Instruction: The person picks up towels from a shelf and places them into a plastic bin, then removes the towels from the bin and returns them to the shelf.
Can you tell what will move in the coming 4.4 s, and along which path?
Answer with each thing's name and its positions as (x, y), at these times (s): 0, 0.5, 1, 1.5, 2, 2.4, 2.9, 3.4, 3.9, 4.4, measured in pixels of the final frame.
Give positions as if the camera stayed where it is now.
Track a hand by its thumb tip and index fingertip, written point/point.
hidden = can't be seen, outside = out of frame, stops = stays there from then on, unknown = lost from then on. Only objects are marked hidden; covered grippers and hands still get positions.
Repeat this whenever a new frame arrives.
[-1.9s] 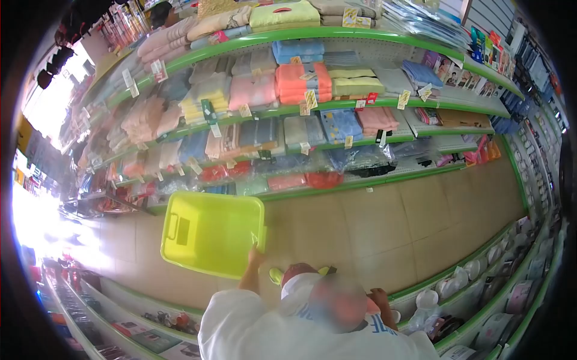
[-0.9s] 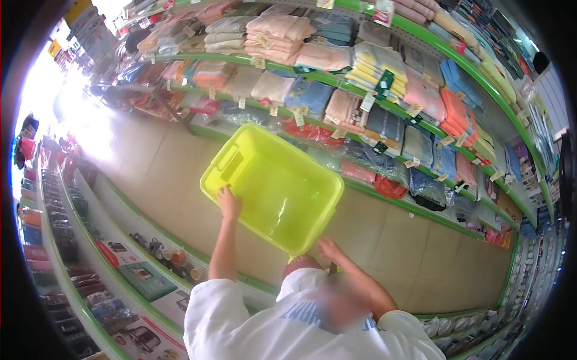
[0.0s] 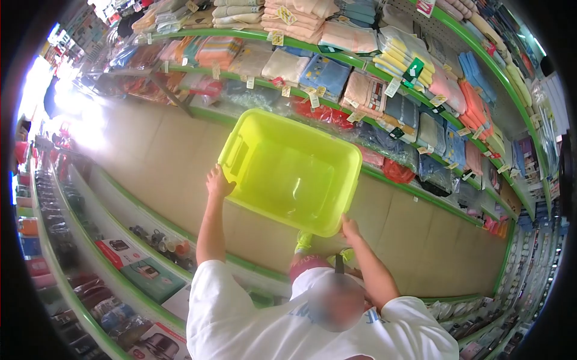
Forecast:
lime green plastic bin: (290, 173) (321, 180) (376, 201) (393, 202) (416, 214) (427, 219) stops
left hand: (232, 184)/(216, 164) (267, 196)/(252, 173) (333, 215)/(328, 191) (360, 224)/(353, 201) (396, 243)/(393, 222) (395, 241)/(394, 223) (371, 190)/(372, 184) (383, 70)/(382, 71) (395, 48)/(396, 57) (405, 45)/(396, 48)
right hand: (343, 213)/(339, 222) (377, 222)/(372, 230) (420, 242)/(415, 249) (435, 238)/(431, 245) (450, 245)/(447, 250) (432, 265)/(427, 265) (382, 262)/(375, 267) (392, 180)/(390, 184) (392, 151)/(392, 154) (386, 146)/(385, 147)

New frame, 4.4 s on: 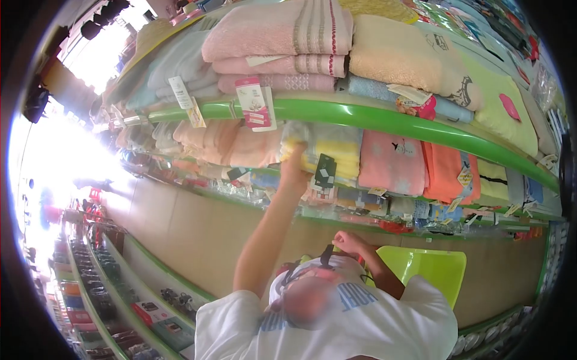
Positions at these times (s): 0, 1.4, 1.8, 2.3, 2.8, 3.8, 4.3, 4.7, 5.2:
grey and yellow towel stack: (322, 151) (304, 245) (323, 288) (381, 309) (396, 286) (385, 275) stops
left hand: (303, 144)/(303, 144) (284, 238)/(283, 224) (309, 283)/(317, 264) (390, 305)/(399, 285) (408, 281)/(413, 270) (383, 271)/(395, 251) (361, 240)/(369, 229) (360, 156)/(360, 158) (385, 162)/(385, 163)
right hand: (333, 242)/(337, 239) (318, 246)/(310, 239) (330, 304)/(334, 292) (379, 324)/(379, 314) (393, 294)/(391, 289) (385, 280)/(374, 280) (376, 292)/(375, 293) (371, 297)/(371, 296) (373, 297)/(372, 296)

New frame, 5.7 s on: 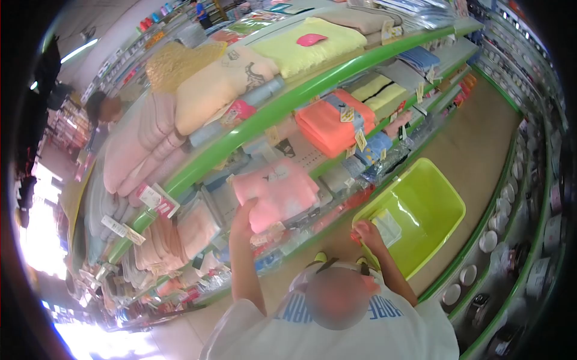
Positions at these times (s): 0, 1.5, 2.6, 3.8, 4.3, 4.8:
pink towel stack: (275, 193) (409, 205) (404, 210) stops
orange towel stack with grey stripe: (334, 122) (334, 122) (334, 122) (326, 149) (309, 179) (362, 219)
left hand: (255, 200)/(258, 195) (407, 203)/(404, 189) (319, 132)/(309, 132) (302, 146)/(315, 147) (274, 186)/(275, 183) (355, 220)/(340, 203)
right hand: (356, 226)/(354, 224) (420, 209)/(418, 208) (408, 239)/(405, 240) (404, 226)/(400, 227) (356, 154)/(337, 158) (396, 216)/(384, 204)

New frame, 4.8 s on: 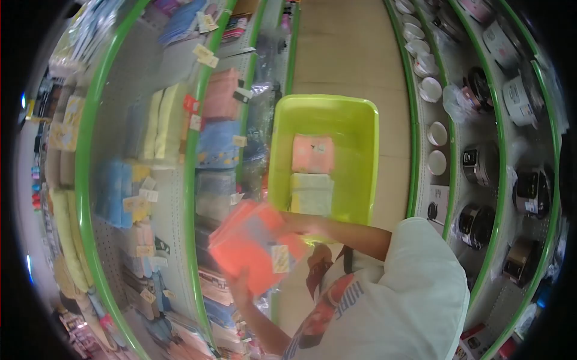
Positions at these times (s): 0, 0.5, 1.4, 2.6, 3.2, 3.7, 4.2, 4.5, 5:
lime green plastic bin: (324, 164) (324, 164) (324, 164) (324, 164) (324, 164) (319, 164) (311, 178) (320, 169) (323, 167)
orange towel stack with grey stripe: (257, 247) (319, 167) (311, 137) stops
left hand: (245, 267)/(225, 256) (306, 164)/(296, 153) (301, 230)/(294, 220) (317, 287)/(319, 285) (344, 279)/(339, 277) (378, 143)/(371, 151) (350, 138)/(346, 146) (330, 91)/(337, 105) (336, 84)/(341, 101)
right hand: (272, 236)/(258, 221) (336, 160)/(333, 159) (327, 144)/(328, 147) (331, 247)/(327, 228) (400, 215)/(401, 208) (437, 146)/(435, 148) (419, 90)/(419, 90) (383, 52)/(387, 52) (299, 30)/(301, 30)

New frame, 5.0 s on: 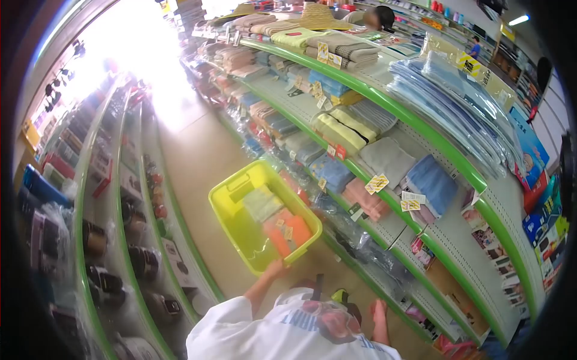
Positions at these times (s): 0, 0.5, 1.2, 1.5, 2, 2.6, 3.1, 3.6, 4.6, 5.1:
yellow-green towel stack with dark stripe: (343, 130) (343, 130) (347, 135) (346, 133) (325, 139) (293, 241) (249, 210) stops
plain grey towel stack: (386, 161) (386, 161) (386, 161) (386, 161) (386, 161) (386, 161) (386, 161) (386, 161) (379, 164) (361, 174)
left hand: (293, 266)/(283, 262) (314, 141)/(304, 133) (336, 114)/(333, 118) (338, 112)/(336, 121) (312, 128)/(307, 124) (272, 240)/(267, 241) (228, 216)/(219, 211) (253, 247)/(248, 242) (381, 143)/(375, 148) (351, 161)/(345, 158)
right hand: (377, 300)/(376, 302) (372, 208)/(368, 208) (377, 234)/(373, 235) (378, 231)/(375, 231) (352, 200)/(348, 201) (304, 217)/(298, 226) (253, 201)/(255, 203) (265, 222)/(270, 218) (387, 245)/(385, 246) (386, 195)/(371, 194)

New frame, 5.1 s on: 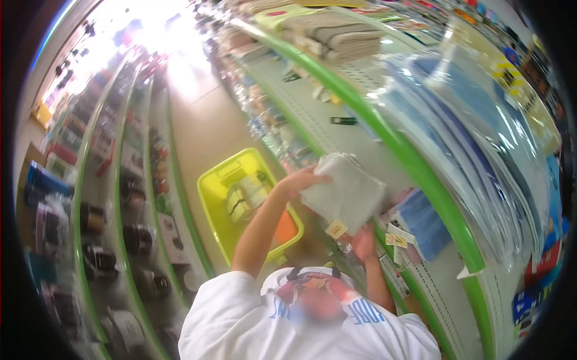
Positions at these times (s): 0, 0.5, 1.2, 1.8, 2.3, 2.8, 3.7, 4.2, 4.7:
plain grey towel stack: (343, 193) (279, 244) (252, 243) stops
blue and pink towel stack: (418, 226) (418, 226) (418, 226) (418, 226) (418, 226) (415, 235) (423, 230) (322, 236) (257, 230)
left hand: (329, 179)/(329, 168) (260, 247)/(258, 239) (206, 268)/(202, 264) (217, 250)/(215, 243) (286, 223)/(289, 216) (417, 198)/(413, 190) (422, 217)/(403, 196) (295, 245)/(287, 220) (239, 232)/(231, 225)
right hand: (370, 221)/(352, 216) (281, 250)/(282, 238) (246, 243)/(250, 234) (253, 244)/(260, 237) (304, 245)/(307, 242) (448, 260)/(454, 260) (439, 252)/(431, 242) (342, 251)/(347, 236) (265, 226)/(268, 228)

